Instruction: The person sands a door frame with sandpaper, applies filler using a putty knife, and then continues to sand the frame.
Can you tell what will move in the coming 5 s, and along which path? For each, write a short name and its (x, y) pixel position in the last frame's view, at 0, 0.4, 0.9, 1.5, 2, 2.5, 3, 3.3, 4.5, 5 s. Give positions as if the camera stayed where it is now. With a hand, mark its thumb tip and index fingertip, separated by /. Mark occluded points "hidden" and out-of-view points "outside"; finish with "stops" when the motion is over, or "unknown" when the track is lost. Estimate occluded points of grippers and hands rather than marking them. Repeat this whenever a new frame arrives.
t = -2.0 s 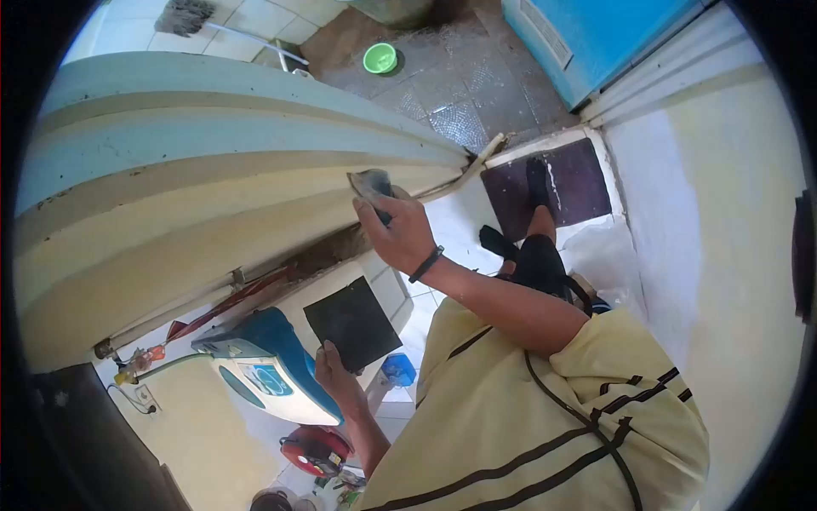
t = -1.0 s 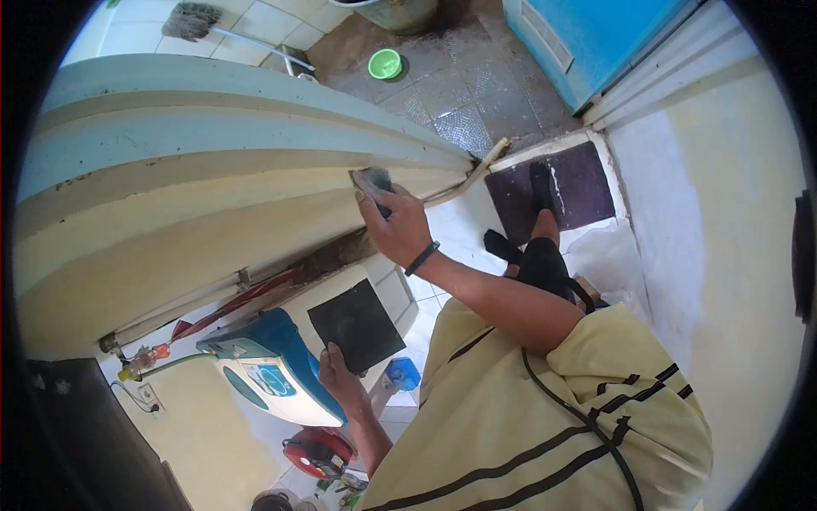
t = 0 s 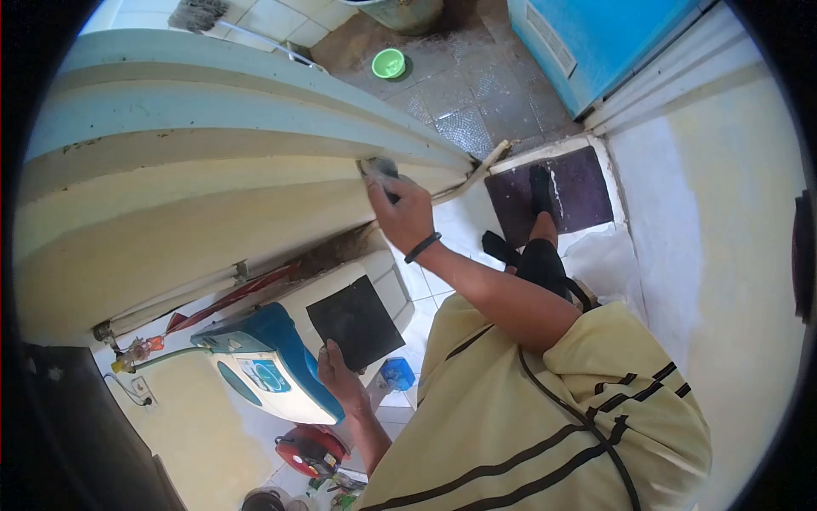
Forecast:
folded gray sandpaper: (380, 171) (389, 172) (391, 176) (390, 171) (363, 165) (333, 158) (327, 159) (302, 161) (353, 167) (343, 165)
black sandpaper sheet: (356, 323) (355, 324) (353, 324) (351, 326) (352, 327) (351, 330) (351, 334) stops
left hand: (329, 343)/(341, 344) (328, 345)/(341, 345) (325, 343)/(339, 346) (325, 345)/(340, 349) (326, 346)/(339, 348) (327, 349)/(342, 351) (328, 352)/(342, 355) stops
right hand: (373, 183)/(376, 183) (375, 184)/(379, 184) (372, 180)/(381, 186) (375, 175)/(385, 186) (349, 173)/(362, 185) (309, 177)/(332, 187) (306, 176)/(323, 182) (285, 171)/(312, 194) (337, 168)/(352, 203) (330, 178)/(342, 195)

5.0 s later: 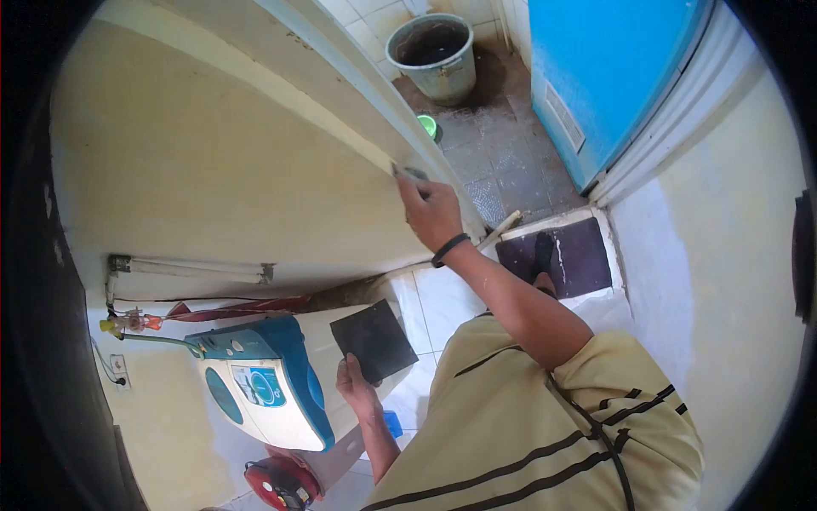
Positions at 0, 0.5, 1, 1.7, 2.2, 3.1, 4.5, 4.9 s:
folded gray sandpaper: (412, 175) (398, 168) (415, 182) (402, 179) (398, 172) (438, 195) hidden (625, 289)
black sandpaper sheet: (374, 341) (376, 336) (375, 340) (378, 341) (379, 344) (303, 294) hidden hidden
left hand: (347, 356)/(361, 362) (349, 349)/(362, 356) (347, 356)/(360, 364) (351, 355)/(364, 362) (353, 359)/(366, 368) (270, 329)/(279, 329) (173, 29)/(154, 57) (142, 47)/(129, 77)
right hand: (402, 181)/(404, 201) (388, 173)/(393, 203) (408, 187)/(407, 211) (395, 185)/(396, 210) (392, 183)/(395, 205) (429, 200)/(429, 220) (710, 241)/(669, 179) (678, 234)/(641, 204)

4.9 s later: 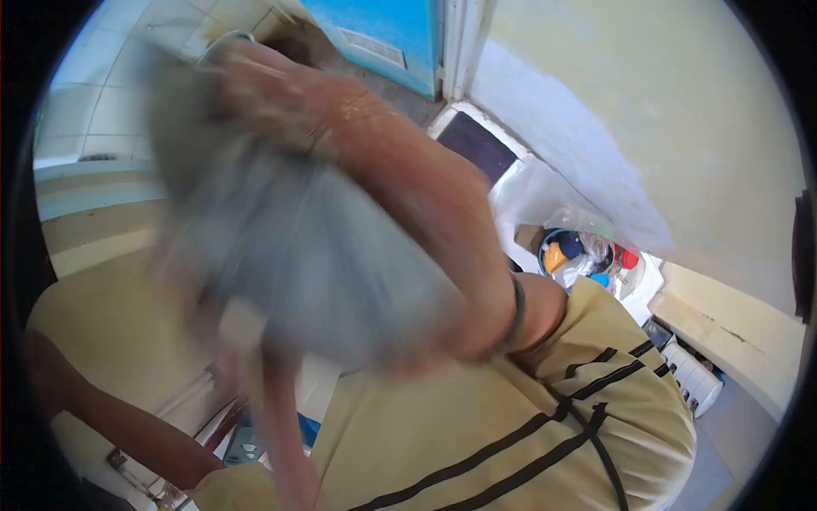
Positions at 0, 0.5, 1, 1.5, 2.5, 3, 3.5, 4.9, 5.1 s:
folded gray sandpaper: (287, 230) (336, 200) (311, 207) (300, 210) (302, 209) (298, 207) (296, 212) (273, 208) (282, 206)
black sandpaper sheet: hidden (33, 256) (34, 276) (43, 247) (49, 263) (49, 257) (50, 245) (51, 236) (51, 236)
right hand: (314, 66)/(197, 116) (326, 202)/(336, 217) (304, 211)/(310, 221) (293, 215)/(296, 223) (293, 215)/(301, 222) (292, 210)/(298, 218) (288, 219)/(295, 225) (269, 218)/(279, 226) (275, 214)/(287, 229)

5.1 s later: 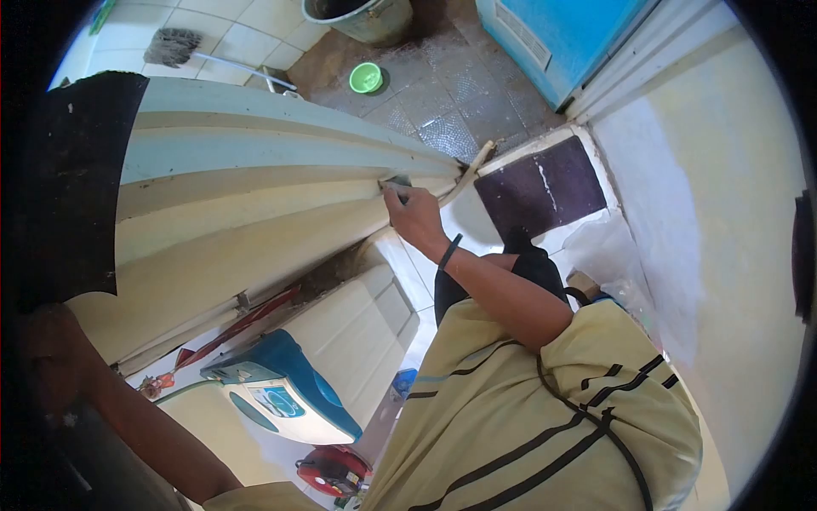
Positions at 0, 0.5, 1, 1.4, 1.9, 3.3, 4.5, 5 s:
folded gray sandpaper: (396, 184) (386, 183) (385, 185) (383, 187) (378, 187) (392, 199) (418, 195) (415, 192)
black sandpaper sheet: (71, 192) (72, 190) (72, 185) (66, 187) (77, 155) (64, 157) (68, 182) (62, 195)
right hand: (385, 191)/(389, 210) (375, 194)/(381, 205) (376, 191)/(380, 207) (371, 193)/(377, 212) (368, 192)/(372, 214) (375, 202)/(383, 218) (409, 191)/(407, 209) (407, 192)/(407, 210)

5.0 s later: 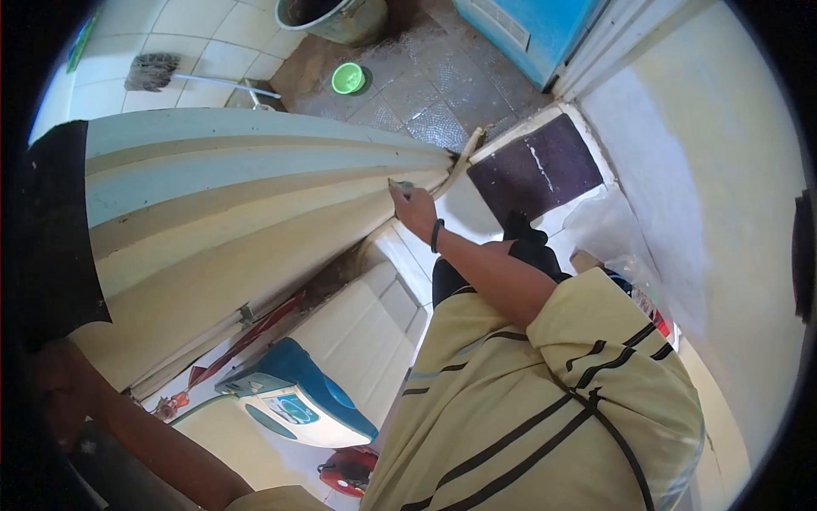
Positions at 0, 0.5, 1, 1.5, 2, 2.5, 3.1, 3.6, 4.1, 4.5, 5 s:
folded gray sandpaper: (402, 188) (405, 184) (382, 190) (304, 212) (278, 222) (259, 228) (165, 269) (183, 267) (211, 243) (123, 336) (124, 291)
black sandpaper sheet: (56, 236) (59, 249) (59, 225) (39, 224) (48, 212) (48, 216) (41, 222) (40, 280) (184, 342) (180, 287) (148, 276)
roll of masking tape: hidden hidden hidden hidden hidden hidden hidden hidden (135, 434) (130, 371) (112, 366)
right hand: (393, 189)/(396, 207) (396, 182)/(401, 200) (371, 186)/(380, 206) (290, 227)/(310, 236) (271, 244)/(276, 244) (246, 261)/(246, 252) (168, 308)/(175, 290) (187, 305)/(181, 285) (210, 290)/(185, 230) (135, 396)/(114, 318) (122, 346)/(122, 275)

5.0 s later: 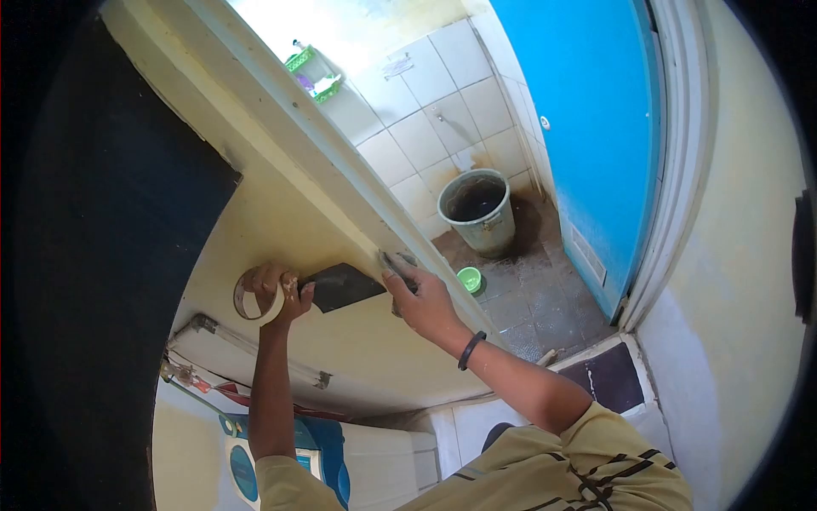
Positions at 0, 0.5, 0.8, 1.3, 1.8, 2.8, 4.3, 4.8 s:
folded gray sandpaper: (400, 266) (400, 270) (376, 250) (384, 265) (390, 262) (348, 225) (280, 155) (291, 175)
right hand: (387, 275)/(389, 263) (388, 276)/(390, 298) (369, 262)/(368, 271) (375, 274)/(381, 290) (381, 271)/(384, 291) (336, 231)/(349, 253) (277, 175)/(296, 196) (283, 186)/(303, 206)

